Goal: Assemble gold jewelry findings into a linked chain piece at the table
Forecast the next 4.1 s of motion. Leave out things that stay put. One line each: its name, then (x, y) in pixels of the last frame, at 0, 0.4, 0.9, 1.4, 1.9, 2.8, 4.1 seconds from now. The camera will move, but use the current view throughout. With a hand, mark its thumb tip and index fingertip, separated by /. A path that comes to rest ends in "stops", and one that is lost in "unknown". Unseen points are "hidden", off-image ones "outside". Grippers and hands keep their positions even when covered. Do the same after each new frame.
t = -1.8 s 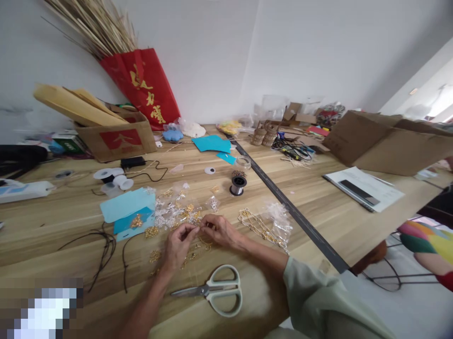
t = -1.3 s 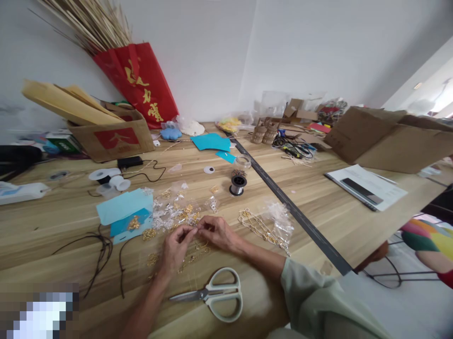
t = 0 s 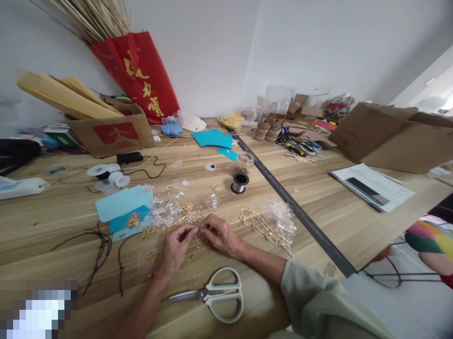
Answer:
right hand: (202, 230)/(201, 232) (202, 231)/(198, 232) (204, 230)/(200, 231) (203, 229)/(200, 231) (204, 229)/(202, 231) (207, 221)/(207, 223) (207, 222)/(206, 224)

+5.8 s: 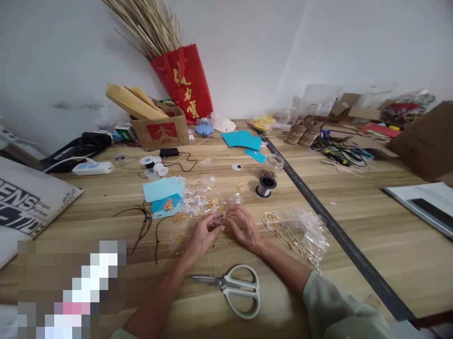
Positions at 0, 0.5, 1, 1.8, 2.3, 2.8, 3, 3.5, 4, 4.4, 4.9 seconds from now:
left hand: (224, 227)/(224, 217) (222, 224)/(221, 225) (218, 217)/(218, 218) (221, 223)/(220, 226) (222, 226)/(222, 226) (227, 229)/(225, 232) (228, 230)/(226, 234) (231, 236)/(227, 235) (224, 223)/(223, 223) (219, 219)/(218, 219) (225, 228)/(225, 231)
right hand: (229, 219)/(227, 220) (237, 209)/(236, 211) (227, 224)/(223, 224) (222, 227)/(220, 230) (227, 220)/(226, 223) (226, 219)/(226, 222) (226, 218)/(227, 220) (226, 218)/(227, 219) (230, 214)/(231, 217) stops

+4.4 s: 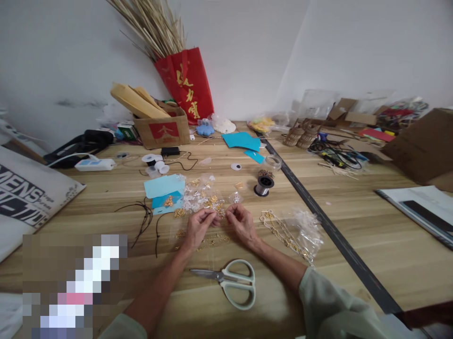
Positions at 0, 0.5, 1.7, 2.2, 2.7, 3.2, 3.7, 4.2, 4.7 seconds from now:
left hand: (218, 214)/(217, 215) (223, 224)/(223, 226) (222, 226)/(224, 228) (221, 222)/(221, 226) (217, 215)/(223, 224) (217, 215)/(222, 224) (217, 216)/(217, 218) (218, 216)/(215, 221) (226, 227)/(228, 221)

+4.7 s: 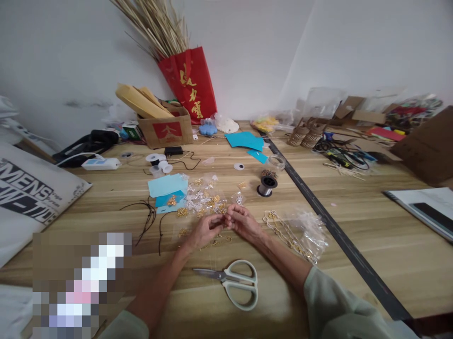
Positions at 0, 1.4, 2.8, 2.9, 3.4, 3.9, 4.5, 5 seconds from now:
left hand: (229, 227)/(231, 221) (227, 226)/(223, 226) (228, 228)/(224, 227) (228, 229)/(223, 228) (227, 229)/(224, 231) stops

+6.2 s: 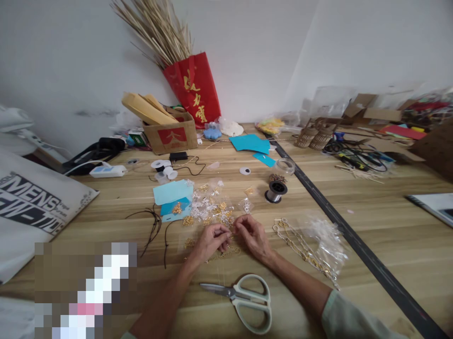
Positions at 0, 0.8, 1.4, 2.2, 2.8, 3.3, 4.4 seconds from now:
left hand: (234, 233)/(231, 236) (231, 236)/(234, 238) (232, 233)/(232, 220) (227, 224)/(226, 229) (224, 223)/(223, 227) stops

